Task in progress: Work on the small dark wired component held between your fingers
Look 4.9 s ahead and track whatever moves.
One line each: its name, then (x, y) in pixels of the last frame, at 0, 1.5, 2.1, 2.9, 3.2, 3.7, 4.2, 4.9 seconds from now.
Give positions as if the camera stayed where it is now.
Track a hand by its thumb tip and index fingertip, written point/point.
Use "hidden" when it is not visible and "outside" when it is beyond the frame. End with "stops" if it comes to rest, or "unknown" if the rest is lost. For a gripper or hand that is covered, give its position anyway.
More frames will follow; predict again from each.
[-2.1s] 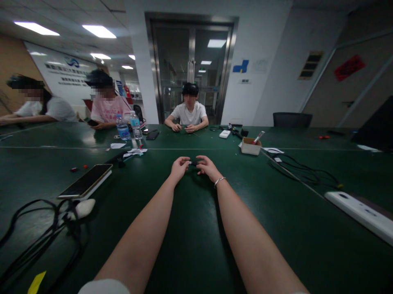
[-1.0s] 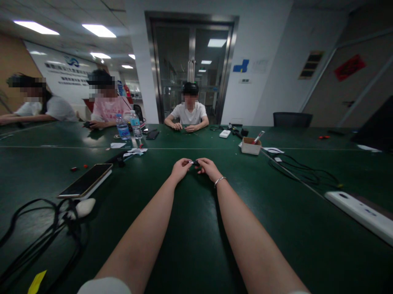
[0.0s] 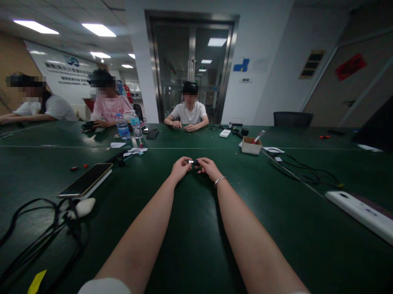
left hand: (192, 163)/(192, 161) (191, 162)/(191, 162) (191, 162)/(191, 164) (188, 158)/(188, 168) (187, 158)/(187, 168) (189, 159)/(189, 166) (190, 160)/(191, 160) (190, 160)/(192, 159)

